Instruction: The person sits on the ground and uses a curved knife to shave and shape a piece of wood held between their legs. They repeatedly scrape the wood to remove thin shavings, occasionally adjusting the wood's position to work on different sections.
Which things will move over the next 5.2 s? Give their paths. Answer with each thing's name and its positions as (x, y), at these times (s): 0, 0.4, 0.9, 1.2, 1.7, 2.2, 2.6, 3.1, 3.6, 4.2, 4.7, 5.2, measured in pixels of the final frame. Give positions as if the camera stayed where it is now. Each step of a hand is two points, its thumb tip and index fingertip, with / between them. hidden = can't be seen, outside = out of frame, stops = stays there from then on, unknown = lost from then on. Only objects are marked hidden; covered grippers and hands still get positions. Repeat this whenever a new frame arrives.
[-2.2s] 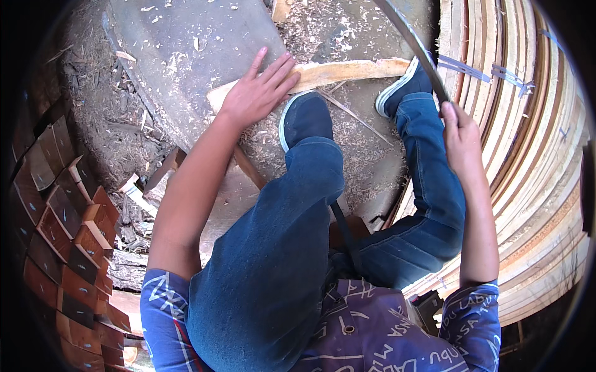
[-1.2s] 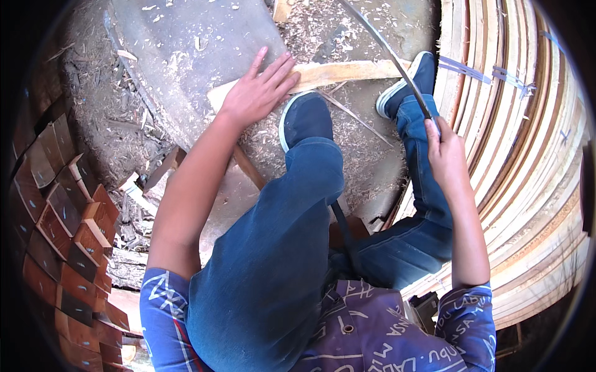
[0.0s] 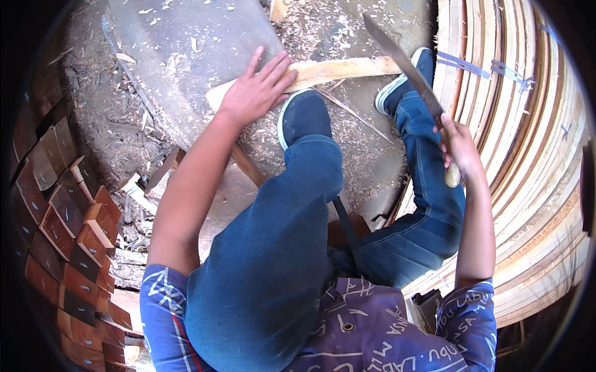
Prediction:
curved machete with wooden handle: (421, 88) (423, 102) (427, 96) (423, 104) (419, 104) (424, 97) (428, 98) (419, 95) (418, 98) (397, 212) (455, 299) (419, 281)
long curved piece of pale wood: (312, 73) (314, 74) (313, 75) (314, 72) (308, 74) (308, 72) (307, 73) (304, 71) (306, 71) (345, 99) (332, 101) (332, 101)
left hand: (290, 96)/(294, 70) (291, 94)/(295, 70) (291, 94)/(297, 71) (290, 91)/(297, 68) (288, 94)/(295, 70) (288, 92)/(295, 69) (287, 94)/(293, 70) (289, 93)/(293, 69) (288, 91)/(291, 66) (370, 270)/(368, 213) (353, 317)/(369, 297) (348, 311)/(352, 300)
right hand: (443, 114)/(437, 134) (441, 122)/(434, 144) (449, 120)/(439, 143) (442, 109)/(437, 133) (440, 110)/(435, 135) (438, 107)/(436, 133) (447, 99)/(442, 124) (428, 110)/(428, 135) (430, 120)/(423, 142) (366, 247)/(366, 233) (377, 321)/(399, 310) (355, 303)/(362, 286)

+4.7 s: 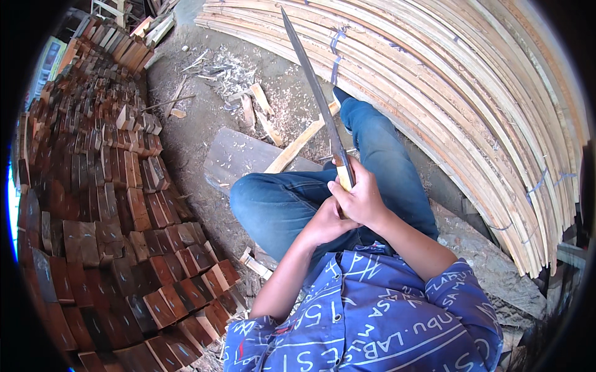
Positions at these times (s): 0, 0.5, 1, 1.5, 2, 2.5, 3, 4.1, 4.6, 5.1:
curved machete with wooden handle: (328, 119) (318, 142) (289, 109) (315, 60) (315, 87) (319, 82) (329, 79) (323, 89) (318, 107) (310, 113)
left hand: (363, 222)/(359, 196) (359, 222)/(349, 208) (335, 193)/(323, 180) (287, 172)/(275, 162) (281, 176)/(278, 170) (281, 171)/(277, 166) (277, 166)/(274, 161) (269, 167)/(268, 166) (277, 171)/(263, 156) (279, 162)/(264, 152)
right hand: (332, 183)/(335, 165) (324, 192)/(329, 184) (299, 165)/(305, 163) (318, 102)/(322, 99) (326, 114)/(331, 112) (332, 112)/(337, 110) (338, 110)/(343, 107) (339, 117)/(343, 113) (323, 126)/(328, 129) (318, 114)/(331, 125)

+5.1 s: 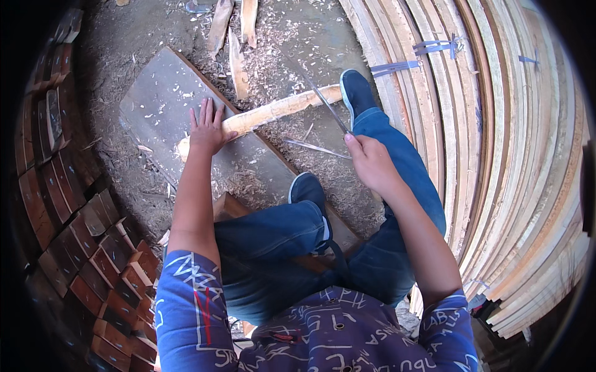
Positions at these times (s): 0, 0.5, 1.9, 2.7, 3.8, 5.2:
curved machete with wooden handle: (335, 117) (326, 102) (319, 102) (331, 124) (332, 123) (296, 98)
left hand: (238, 132)/(220, 104) (236, 134)/(228, 106) (241, 134)/(224, 120) (245, 131)/(229, 116) (249, 135)/(233, 117) (249, 137)/(232, 122)
right hand: (350, 137)/(353, 156) (342, 128)/(346, 145) (342, 136)/(349, 150) (345, 145)/(354, 155) (347, 144)/(359, 150) (317, 123)/(331, 135)

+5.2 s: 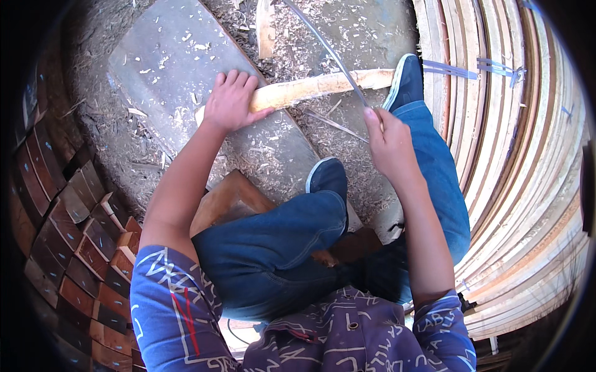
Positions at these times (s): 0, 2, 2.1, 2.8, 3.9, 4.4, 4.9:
curved machete with wooden handle: (346, 74) (379, 103) (383, 112) (367, 96) (314, 83) (333, 80) (335, 91)
long curved piece of pale wood: (292, 91) (304, 93) (306, 93) (299, 96) stops
left hand: (273, 108)/(253, 86) (279, 113)/(263, 85) (282, 112)/(265, 84) (281, 117)/(266, 87) stops
right hand: (370, 113)/(376, 126) (385, 120)/(389, 140) (392, 128)/(397, 147) (378, 113)/(387, 132) (335, 111)/(352, 137) (351, 107)/(359, 119) (353, 115)/(358, 124)

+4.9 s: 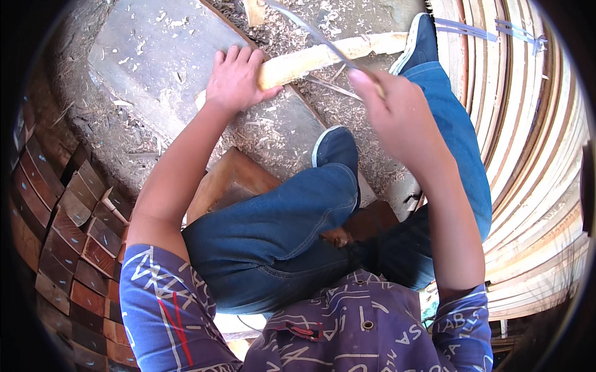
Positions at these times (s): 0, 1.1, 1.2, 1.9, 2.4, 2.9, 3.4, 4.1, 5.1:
curved machete with wooden handle: (333, 48) (399, 78) (379, 57) (362, 50) (333, 98) (405, 126) (369, 113) (384, 87) (423, 36)
long curved piece of pale wood: (298, 63) (304, 62) (303, 60) (302, 61) (315, 54) (286, 53) (276, 68) (274, 66) (268, 71)
left hand: (277, 87)/(257, 58) (284, 86)/(264, 56) (285, 87)/(265, 57) (281, 85)/(261, 56) (278, 83)/(262, 52) (227, 107)/(200, 86) (233, 106)/(218, 80) (245, 98)/(218, 76) (246, 92)/(216, 80)
right hand: (357, 74)/(365, 86) (409, 100)/(418, 116) (395, 82)/(406, 99) (383, 81)/(393, 100) (368, 147)/(374, 158) (405, 163)/(389, 170) (372, 159)/(364, 161) (385, 117)/(376, 121) (453, 70)/(425, 83)

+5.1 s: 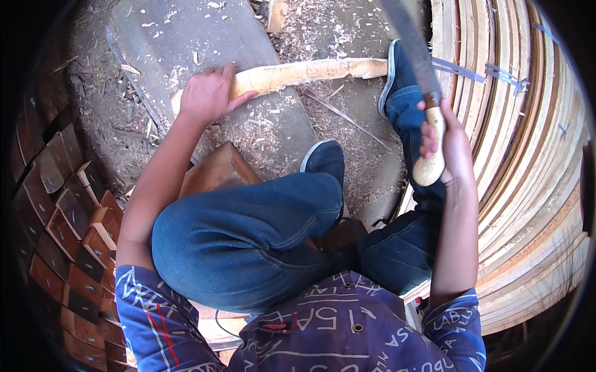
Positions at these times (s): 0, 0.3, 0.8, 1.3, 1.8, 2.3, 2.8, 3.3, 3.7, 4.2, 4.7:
curved machete with wooden handle: (424, 70) (387, 104) (371, 108) (468, 89) (445, 84) (360, 105) (385, 73) (363, 67) (367, 61) (375, 73) (382, 78)
long curved piece of pale wood: (277, 76) (278, 78) (277, 76) (278, 77) (263, 75) (264, 71) (262, 72) (260, 76) stops
left hand: (253, 92)/(226, 74) (257, 95)/(230, 75) (253, 93)/(227, 74) (253, 94)/(222, 77) (242, 92)/(208, 85) (242, 82)/(205, 79) (238, 79)/(203, 82) (238, 78)/(203, 83) (239, 78)/(206, 84) stops
right hand: (443, 100)/(418, 108) (405, 125)/(388, 141) (384, 130)/(368, 144) (478, 125)/(451, 124) (458, 118)/(433, 121) (373, 121)/(358, 138) (383, 112)/(388, 108) (377, 103)/(381, 105) (395, 83)/(404, 95) (401, 88)/(411, 100) (401, 84)/(413, 107)

